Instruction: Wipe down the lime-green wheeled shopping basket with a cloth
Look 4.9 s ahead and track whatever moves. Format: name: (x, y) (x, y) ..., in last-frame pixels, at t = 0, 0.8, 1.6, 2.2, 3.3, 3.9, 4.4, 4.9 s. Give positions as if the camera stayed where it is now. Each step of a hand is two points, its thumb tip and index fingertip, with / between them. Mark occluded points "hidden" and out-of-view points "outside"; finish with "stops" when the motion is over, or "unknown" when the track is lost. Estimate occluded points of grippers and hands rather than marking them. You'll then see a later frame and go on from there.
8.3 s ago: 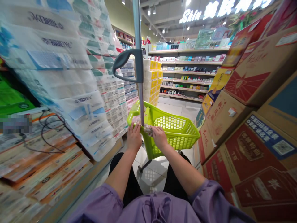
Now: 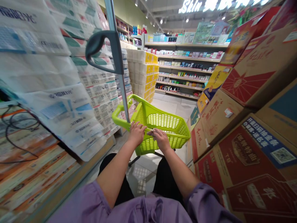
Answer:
lime-green wheeled shopping basket: (155, 127) (155, 128) (154, 127) (155, 130) (157, 129) (156, 130) (153, 129) (149, 122)
small grey-white cloth: (151, 133) (172, 138) (171, 137) (171, 137) (154, 134) (180, 141) (180, 138) (161, 138)
left hand: (144, 131)/(147, 128) (144, 135)/(150, 126) (144, 134)/(147, 128) (142, 137)/(147, 130) (142, 137)/(148, 130) (140, 136)/(145, 129) (141, 137)/(146, 129) (151, 142)/(157, 131)
right hand: (156, 136)/(153, 134) (176, 137)/(172, 133) (174, 138)/(171, 134) (173, 138)/(170, 133) (159, 138)/(156, 132) (183, 141)/(182, 142) (183, 138)/(181, 139) (167, 144)/(163, 139)

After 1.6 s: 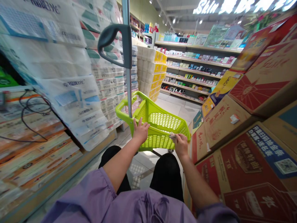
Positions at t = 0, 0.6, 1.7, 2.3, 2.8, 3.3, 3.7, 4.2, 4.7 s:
lime-green wheeled shopping basket: (157, 125) (158, 127) (159, 127) (158, 128) (156, 127) (152, 119) (149, 122) stops
small grey-white cloth: (173, 136) (172, 136) (156, 132) (181, 141) (181, 139) (162, 137) (164, 141) (146, 144) (145, 143)
left hand: (147, 130)/(151, 125) (145, 133)/(150, 127) (144, 133)/(151, 127) (143, 132)/(148, 125) (143, 132)/(149, 125) (153, 139)/(160, 129) (144, 142)/(149, 138) (142, 146)/(143, 140) (142, 146)/(142, 141)
right hand: (176, 137)/(173, 134) (175, 138)/(172, 133) (161, 136)/(158, 130) (184, 142)/(183, 143) (184, 139)/(182, 140) (168, 143)/(165, 138) (169, 143)/(165, 140) (153, 147)/(148, 143) (148, 146)/(147, 144)

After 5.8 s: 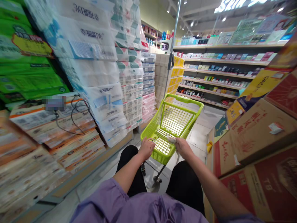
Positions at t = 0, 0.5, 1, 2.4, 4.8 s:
lime-green wheeled shopping basket: (169, 129) (172, 133) (173, 134) (175, 129) (173, 128)
small grey-white cloth: (172, 140) (177, 132) (171, 147) (183, 133) (180, 133)
left hand: (154, 143)/(155, 147) (162, 153)/(159, 140) (159, 150)/(156, 156) (157, 138)/(159, 134) unknown
right hand: (175, 142)/(172, 141) (180, 135)/(177, 132) (179, 147)/(172, 143) (185, 136)/(182, 131) (186, 138)/(182, 132)

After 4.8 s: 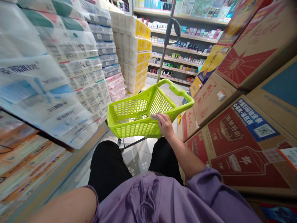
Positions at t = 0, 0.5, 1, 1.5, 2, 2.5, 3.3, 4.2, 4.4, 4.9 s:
lime-green wheeled shopping basket: (146, 113) (146, 114) (147, 112) (145, 111) (144, 112) (143, 114) (135, 115) (140, 115) stops
small grey-white cloth: (154, 116) (151, 116) (151, 123) (161, 111) (172, 107) (170, 107) (145, 123) (150, 127) (150, 126) (154, 127)
right hand: (160, 120)/(156, 115) (154, 119)/(150, 116) (154, 124)/(151, 121) (164, 114)/(162, 108) (178, 111)/(171, 105) (172, 110)/(171, 105) (151, 129)/(144, 124) (154, 130)/(148, 128) (156, 131)/(150, 128) (158, 132)/(151, 129)

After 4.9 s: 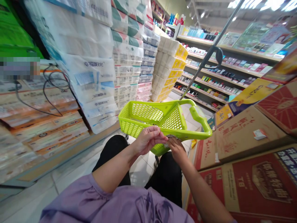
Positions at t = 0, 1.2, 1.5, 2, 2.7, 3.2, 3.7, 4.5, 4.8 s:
lime-green wheeled shopping basket: (160, 124) (160, 126) (159, 125) (157, 126) (155, 128) (156, 129) (152, 122) (154, 120) (150, 118)
small grey-white cloth: (169, 139) (185, 129) (201, 133) (181, 136) (188, 134) (191, 141) (181, 143) (159, 128) (172, 115)
left hand: (161, 132)/(160, 134) (165, 135)/(167, 129) (165, 135)/(166, 128) (165, 134)/(166, 129) (161, 135)/(163, 129) (158, 136)/(159, 130) (179, 136)/(183, 129) (161, 140)/(162, 123) (158, 134)/(157, 122)
right hand: (171, 145)/(165, 140) (194, 135)/(190, 128) (205, 138)/(199, 129) (185, 137)/(180, 132) (190, 138)/(186, 132) (193, 144)/(188, 137) (185, 146)/(179, 137) (157, 135)/(153, 130) (174, 119)/(169, 115)

